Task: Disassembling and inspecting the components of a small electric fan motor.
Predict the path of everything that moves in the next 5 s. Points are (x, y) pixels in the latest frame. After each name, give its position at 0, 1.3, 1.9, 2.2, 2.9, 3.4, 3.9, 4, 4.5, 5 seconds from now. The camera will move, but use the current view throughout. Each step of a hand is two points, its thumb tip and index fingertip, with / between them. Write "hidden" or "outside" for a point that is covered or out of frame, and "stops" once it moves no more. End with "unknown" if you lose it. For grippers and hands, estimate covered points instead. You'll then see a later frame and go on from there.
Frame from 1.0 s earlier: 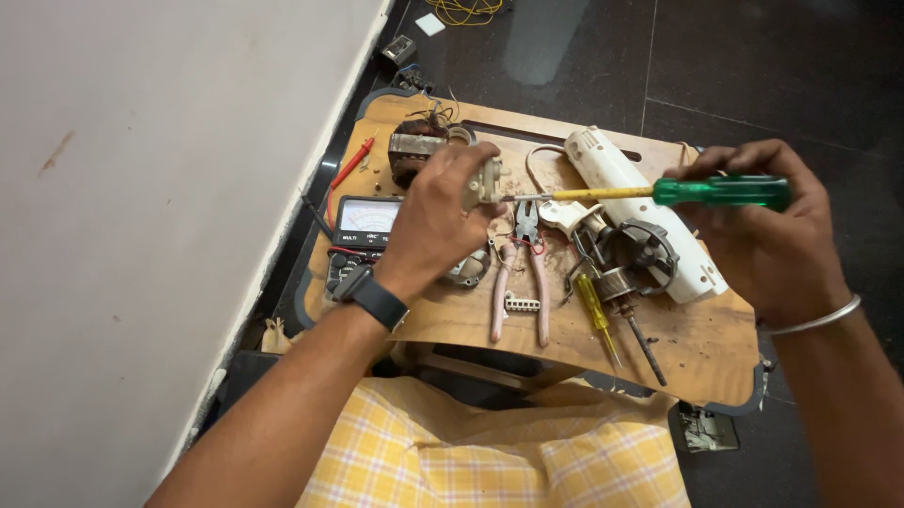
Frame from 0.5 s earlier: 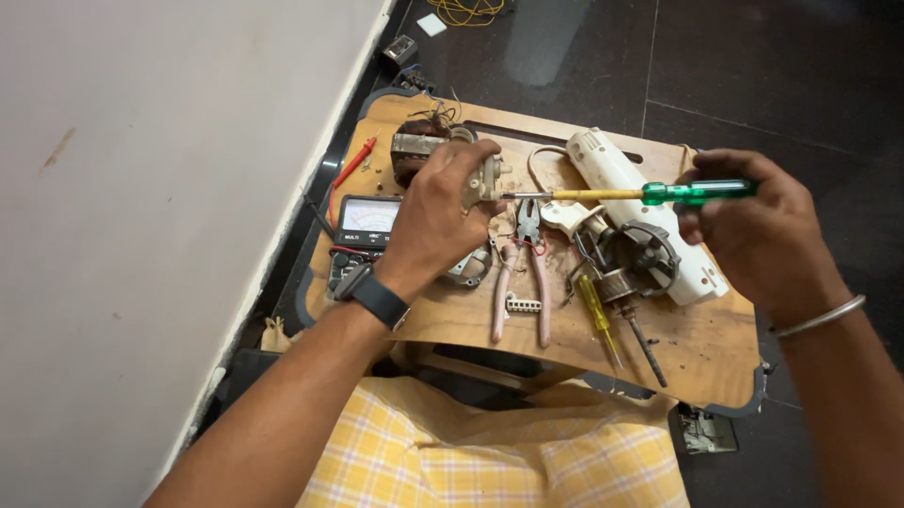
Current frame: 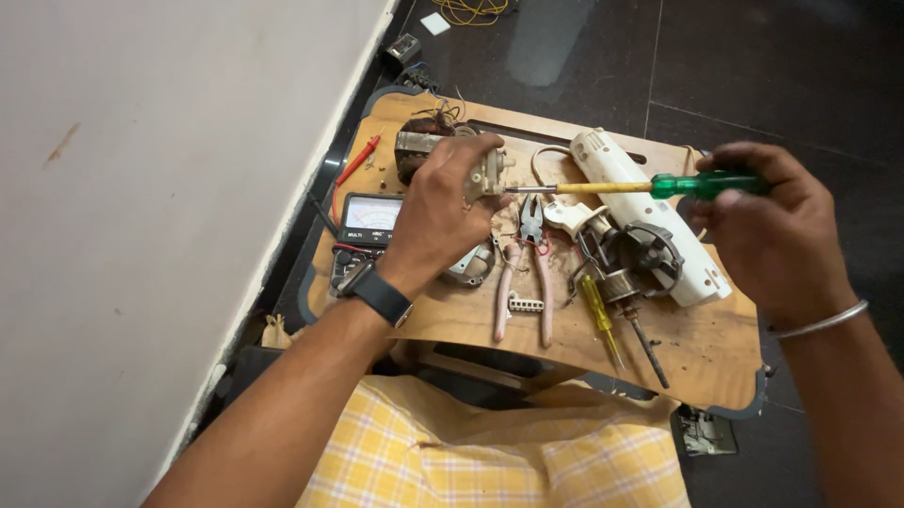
green-handled screwdriver: (641, 186) (706, 162) (704, 164) (707, 162) (700, 163) (672, 178) (665, 167) (674, 176) (657, 191) (692, 166)
off-white plastic gearbox housing: (482, 175) (510, 200) (511, 201) (511, 198) (511, 197) (504, 189) (498, 183) (505, 190) (499, 188) (513, 194)
small plastic gearbox cover: (497, 172) (526, 200) (527, 201) (527, 198) (526, 197) (518, 189) (512, 183) (521, 190) (515, 188) (531, 194)
left hand: (503, 198)/(499, 142) (492, 221)/(528, 168) (509, 224)/(531, 169) (513, 223)/(529, 163) (518, 222)/(530, 167) (508, 215)/(524, 160) (506, 211)/(520, 149) (509, 216)/(528, 161) (508, 209)/(524, 155) (507, 218)/(538, 158)
right hand: (716, 190)/(719, 161) (801, 149)/(823, 141) (796, 158)/(820, 149) (798, 158)/(819, 152) (794, 150)/(819, 136) (787, 175)/(755, 171) (756, 173)/(751, 141) (759, 167)/(750, 142) (756, 159)/(716, 191) (759, 172)/(796, 148)

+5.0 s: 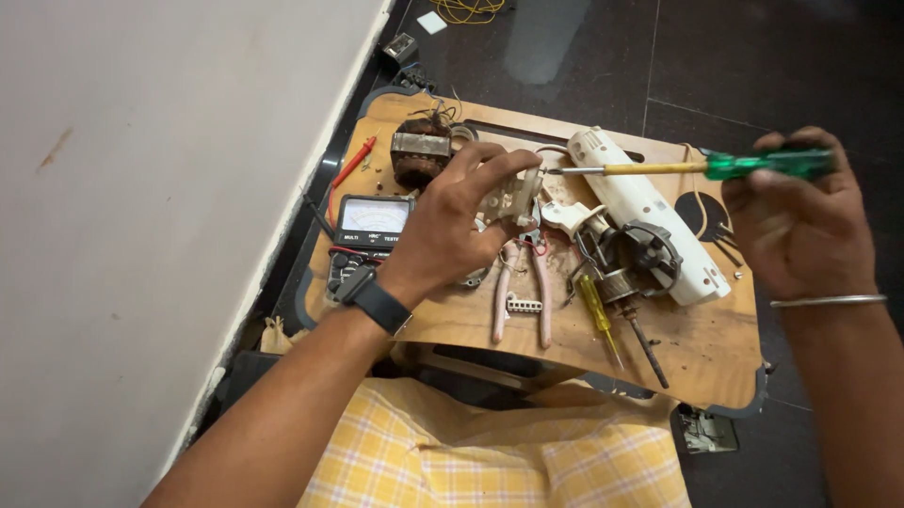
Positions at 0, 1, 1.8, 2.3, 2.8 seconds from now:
green-handled screwdriver: (694, 167) (619, 286) (635, 325) (635, 325) hidden
off-white plastic gearbox housing: (513, 195) (510, 185) (526, 199) (558, 244) (522, 196)
small plastic gearbox cover: (531, 195) (533, 181) (552, 197) (584, 243) (567, 283)
left hand: (507, 218)/(538, 159) (547, 226)/(536, 150) (558, 244)/(551, 168) (590, 290)/(579, 204) (558, 236)/(531, 160)
right hand: (761, 173)/(798, 149) (602, 311)/(596, 286) (597, 289)/(599, 276) (583, 247)/(586, 211) (550, 300)/(556, 276)

